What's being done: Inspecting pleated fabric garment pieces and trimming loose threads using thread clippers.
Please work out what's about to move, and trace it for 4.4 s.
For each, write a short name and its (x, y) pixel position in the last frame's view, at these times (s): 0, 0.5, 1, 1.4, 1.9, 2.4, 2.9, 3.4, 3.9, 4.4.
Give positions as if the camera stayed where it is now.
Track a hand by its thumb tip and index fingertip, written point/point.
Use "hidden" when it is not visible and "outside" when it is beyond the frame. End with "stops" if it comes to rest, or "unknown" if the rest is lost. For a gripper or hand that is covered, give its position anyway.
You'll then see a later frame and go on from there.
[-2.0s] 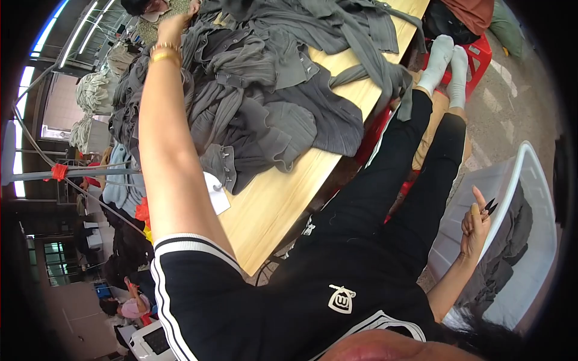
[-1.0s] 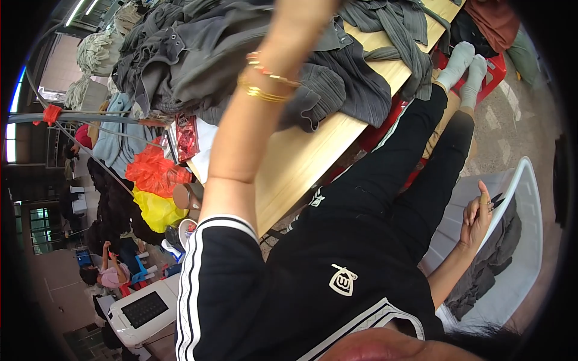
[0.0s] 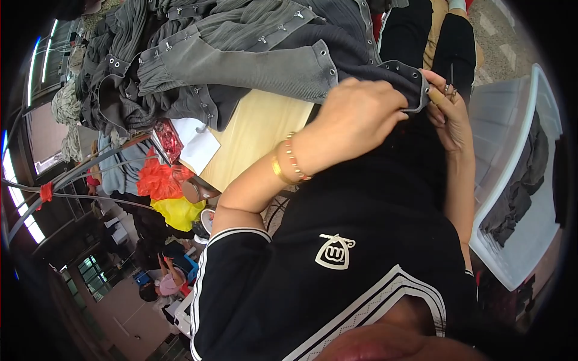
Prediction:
grey pleated garment with hooks: (275, 50) (302, 50) (390, 43) (375, 45) (375, 58) (385, 47) (402, 74) (458, 124) (407, 121) (405, 124)
black thread clippers: (451, 83) (463, 84) hidden hidden hidden (471, 109) (549, 232) (547, 185) (542, 160) hidden
left hand: (399, 116)/(401, 108) (170, 40)/(166, 39) outside (539, 204)/(537, 206) (501, 142)/(506, 134) (414, 125)/(420, 113) (495, 208)/(500, 199) (467, 203)/(471, 188) (356, 106)/(351, 91) (400, 108)/(397, 100)
right hand: (427, 88)/(417, 72) (447, 88)/(434, 68) (549, 169)/(551, 170) (537, 153)/(534, 134) (495, 144)/(492, 120) (452, 107)/(449, 106) (543, 239)/(542, 229) unknown

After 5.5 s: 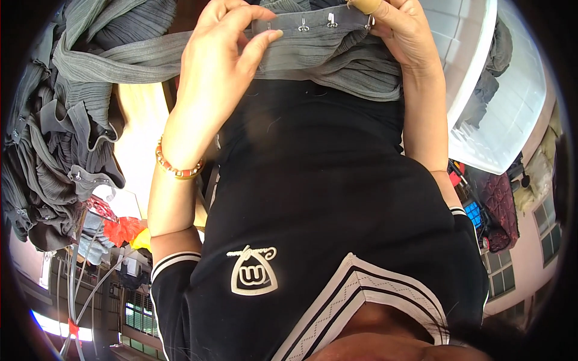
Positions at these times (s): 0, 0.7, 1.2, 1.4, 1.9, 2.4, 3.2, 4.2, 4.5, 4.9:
grey pleated garment with hooks: (312, 52) (319, 54) (318, 48) (312, 48) (298, 53) (292, 54) (314, 51) (317, 50) (313, 51) (305, 52)
black thread clippers: hidden hidden (382, 2) (367, 4) (331, 28) (322, 28) (354, 47) (356, 44) (352, 34) (326, 22)
left hand: (268, 34)/(269, 12) (282, 36)/(276, 22) (265, 32)/(254, 29) (257, 27)/(248, 23) (261, 23)/(258, 19) (260, 21)/(259, 22) (295, 21)/(289, 6) (291, 26)/(282, 18) (282, 15)/(281, 2) (273, 8)/outside
right hand: outside (363, 7)/(359, 5) outside (339, 2)/outside (303, 31)/(297, 7) (296, 39)/(288, 16) (344, 56)/(334, 35) (343, 55)/(336, 34) (338, 49)/(336, 26) (319, 29)/(316, 8)

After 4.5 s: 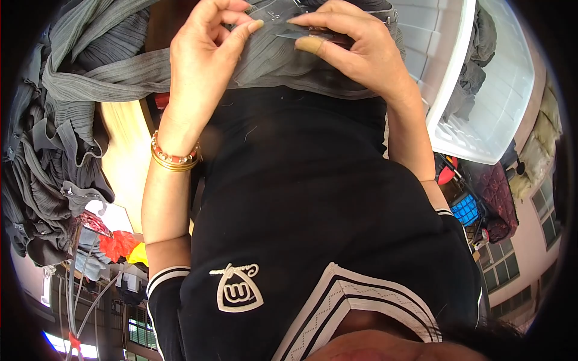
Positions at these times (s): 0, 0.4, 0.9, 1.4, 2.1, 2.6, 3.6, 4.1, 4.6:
grey pleated garment with hooks: (282, 56) (274, 58) (272, 58) (269, 57) (269, 58) (279, 55) (283, 52) (290, 46) (287, 46)
black thread clippers: (314, 33) (291, 26) (284, 27) (282, 27) (280, 26) (317, 21) (331, 3) (407, 13) (382, 3)
left hand: (248, 24)/(246, 11) (239, 18)/outside (242, 17)/outside (234, 17)/outside (237, 15)/outside (228, 6)/outside (251, 23)/(232, 10) (206, 29)/(204, 14) (229, 18)/(229, 2)
right hand: (302, 51)/(296, 27) (284, 33)/(281, 13) (276, 35)/(274, 16) (274, 34)/(269, 12) (269, 34)/(265, 15) (304, 33)/(298, 15) (317, 14)/outside (403, 12)/(405, 0) (360, 6)/outside

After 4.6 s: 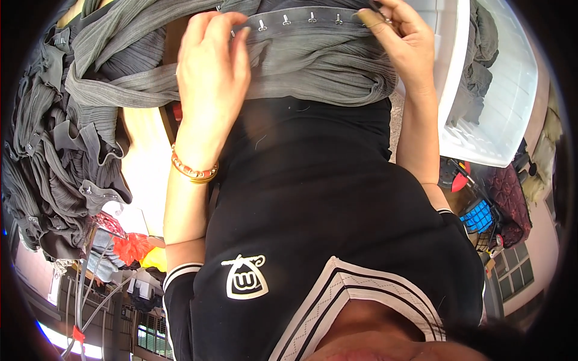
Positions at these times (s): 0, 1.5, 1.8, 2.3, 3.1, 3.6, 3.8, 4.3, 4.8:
grey pleated garment with hooks: (294, 59) (273, 65) (267, 67) (266, 69) (299, 61) (297, 60) (298, 60) (296, 61) (283, 65)
black thread clippers: (379, 13) (300, 31) (276, 37) (270, 37) (340, 18) (339, 23) (340, 25) (336, 27) (312, 29)
left hand: (240, 34)/(239, 19) (232, 29)/(228, 18) (223, 26)/(223, 14) (227, 25)/(224, 13) (280, 29)/(273, 18) (274, 31)/(266, 24) (276, 30)/(272, 23) (279, 30)/(277, 21) (250, 16)/(251, 14)
right hand: (359, 17)/outside (289, 42)/(284, 14) (268, 45)/(266, 25) (263, 44)/(259, 27) (316, 22)/outside (318, 27)/(316, 6) (319, 29)/(316, 8) (319, 32)/(314, 10) (303, 36)/(299, 16)

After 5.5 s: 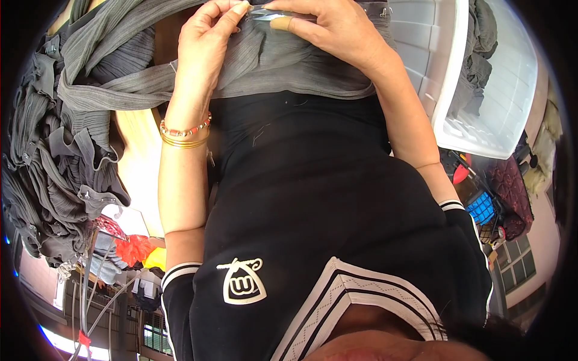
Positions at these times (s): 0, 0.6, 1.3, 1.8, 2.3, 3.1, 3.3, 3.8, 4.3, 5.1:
grey pleated garment with hooks: (271, 59) (287, 51) (307, 54) (307, 54) (303, 54) (290, 54) (289, 54) (302, 51) (319, 56) (311, 58)
black thread clippers: (284, 15) (351, 3) (356, 13) (357, 19) (350, 19) (325, 17) (318, 13) (375, 8) (375, 22) (368, 32)
left hand: (235, 9)/(240, 6) (255, 12)/(249, 6) (288, 17)/(282, 11) (295, 16)/(286, 9) (292, 14)/(283, 7) outside outside outside (317, 12)/(313, 4) (312, 6)/(307, 0)
right hand: (279, 23)/(273, 4) (317, 1)/outside (335, 16)/outside (332, 19)/outside (336, 24)/(335, 5) (314, 21)/outside (308, 19)/(308, 1) (346, 3)/outside (355, 23)/(355, 5) (351, 37)/(352, 15)

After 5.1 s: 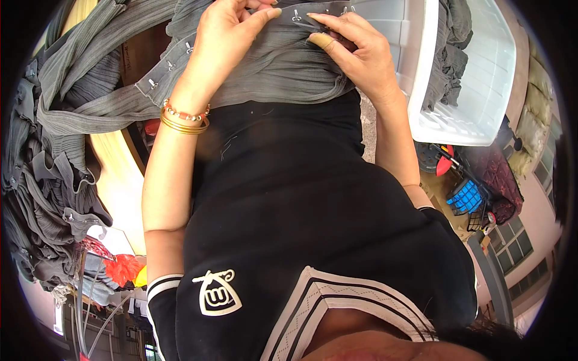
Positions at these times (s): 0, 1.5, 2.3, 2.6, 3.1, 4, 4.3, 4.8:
grey pleated garment with hooks: (273, 65) (289, 61) (289, 62) (297, 64) (296, 64) (279, 64) (280, 63) (310, 64)
black thread clippers: (329, 32) (366, 20) (355, 39) (358, 41) (355, 43) (311, 25) (312, 26) (368, 32)
left hand: (271, 12)/(266, 8) (292, 16)/(292, 5) (298, 20)/(291, 15) (307, 24)/(303, 12) (301, 20)/(299, 14) (279, 5)/outside (282, 6)/outside (328, 18)/(329, 5)
right hand: (312, 40)/(312, 17) (352, 20)/(351, 2) (336, 45)/(339, 23) (337, 44)/(342, 25) (334, 44)/(340, 26) (310, 36)/(311, 18) (311, 36)/(312, 20) (355, 37)/(359, 19)

